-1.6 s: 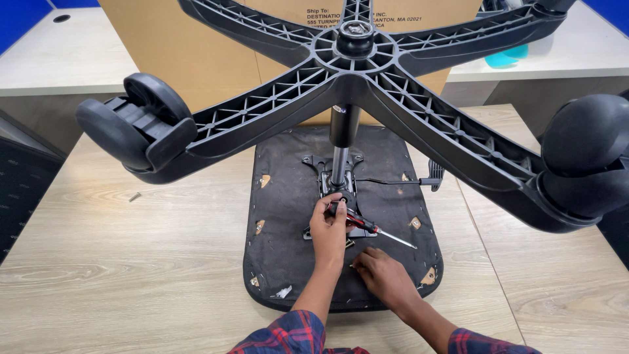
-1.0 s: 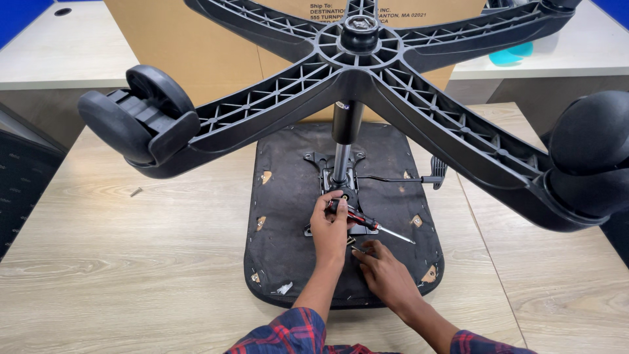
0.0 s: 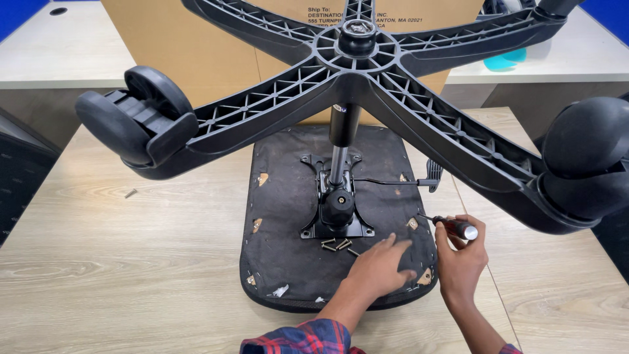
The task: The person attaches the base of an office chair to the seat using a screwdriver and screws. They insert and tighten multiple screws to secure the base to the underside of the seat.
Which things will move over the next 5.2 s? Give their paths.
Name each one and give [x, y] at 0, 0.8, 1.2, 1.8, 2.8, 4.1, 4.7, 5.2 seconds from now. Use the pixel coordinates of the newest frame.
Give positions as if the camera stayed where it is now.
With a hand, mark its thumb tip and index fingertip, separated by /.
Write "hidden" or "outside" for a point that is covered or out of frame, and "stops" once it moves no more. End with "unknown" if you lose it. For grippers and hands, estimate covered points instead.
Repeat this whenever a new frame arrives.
red and black screwdriver: [452, 226] [450, 228] [446, 211] [459, 199] [451, 202] [448, 201] [443, 200] [437, 203]
left hand: [415, 278]/[408, 239] [400, 307]/[395, 276] [400, 306]/[394, 275] [455, 207]/[463, 176] [451, 197]/[463, 188] [455, 204]/[455, 194] [449, 206]/[451, 191] [442, 198]/[448, 196]
right hand: [439, 225]/[455, 218] [438, 228]/[451, 224] [436, 212]/[446, 213] [446, 205]/[455, 198] [435, 210]/[445, 200] [442, 211]/[453, 198] [436, 211]/[450, 197] [426, 211]/[434, 198]

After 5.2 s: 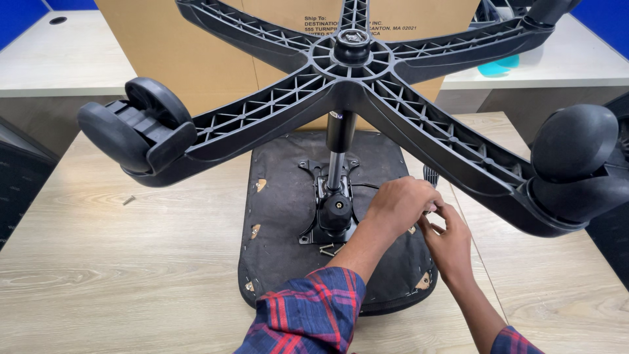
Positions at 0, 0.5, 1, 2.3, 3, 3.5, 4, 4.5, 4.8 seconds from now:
left hand: [434, 204]/[440, 202] [432, 215]/[435, 202] [436, 206]/[438, 199] [440, 217]/[433, 202] [443, 216]/[441, 200] [442, 214]/[437, 201] [440, 211]/[438, 199] stops

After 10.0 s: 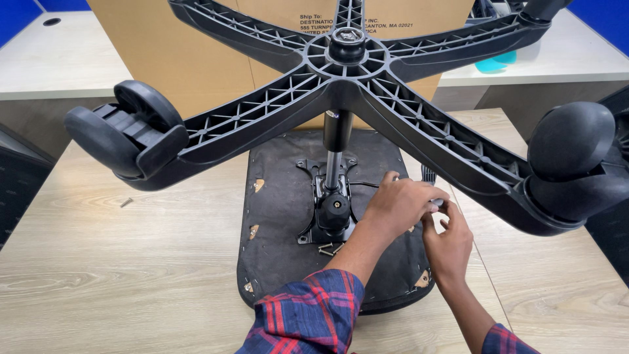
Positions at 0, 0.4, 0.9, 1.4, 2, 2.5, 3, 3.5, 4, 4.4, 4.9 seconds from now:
left hand: [439, 207]/[446, 200] [438, 211]/[434, 197] [440, 215]/[431, 199] [439, 209]/[433, 192] [441, 211]/[435, 196] [439, 211]/[438, 198] [438, 208]/[444, 198] [434, 206]/[440, 195] [438, 207]/[443, 196] [436, 205]/[435, 195] [437, 205]/[435, 195]

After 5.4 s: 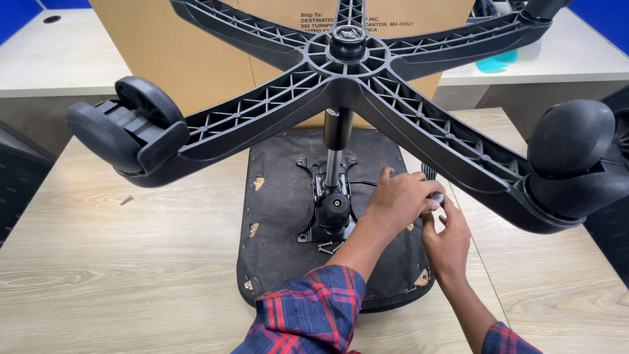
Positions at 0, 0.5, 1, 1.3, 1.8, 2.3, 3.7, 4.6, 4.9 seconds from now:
right hand: [424, 209]/[438, 191] [426, 211]/[437, 195] [425, 212]/[440, 196] [421, 213]/[438, 188] [426, 209]/[440, 190] [427, 210]/[439, 192] [425, 210]/[448, 182] [429, 213]/[444, 195] [424, 212]/[450, 185]

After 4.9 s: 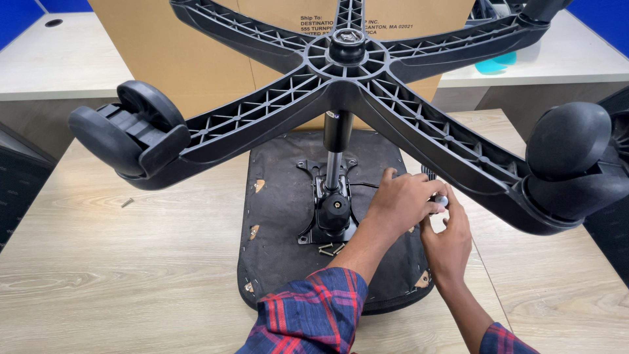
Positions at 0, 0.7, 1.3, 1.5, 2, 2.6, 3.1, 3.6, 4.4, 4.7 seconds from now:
left hand: [443, 208]/[440, 194] [439, 208]/[436, 193] [437, 206]/[439, 191] [439, 207]/[442, 190] [441, 211]/[436, 196] [440, 209]/[430, 191] [438, 208]/[431, 191] [437, 207]/[431, 192] [441, 205]/[424, 190] [439, 203]/[436, 192]
right hand: [423, 213]/[448, 186] [426, 214]/[445, 190] [426, 213]/[445, 187] [427, 211]/[443, 196] [423, 213]/[435, 198] [420, 214]/[434, 197] [420, 212]/[434, 193] [423, 211]/[436, 191] [420, 213]/[436, 199] [426, 213]/[437, 193]

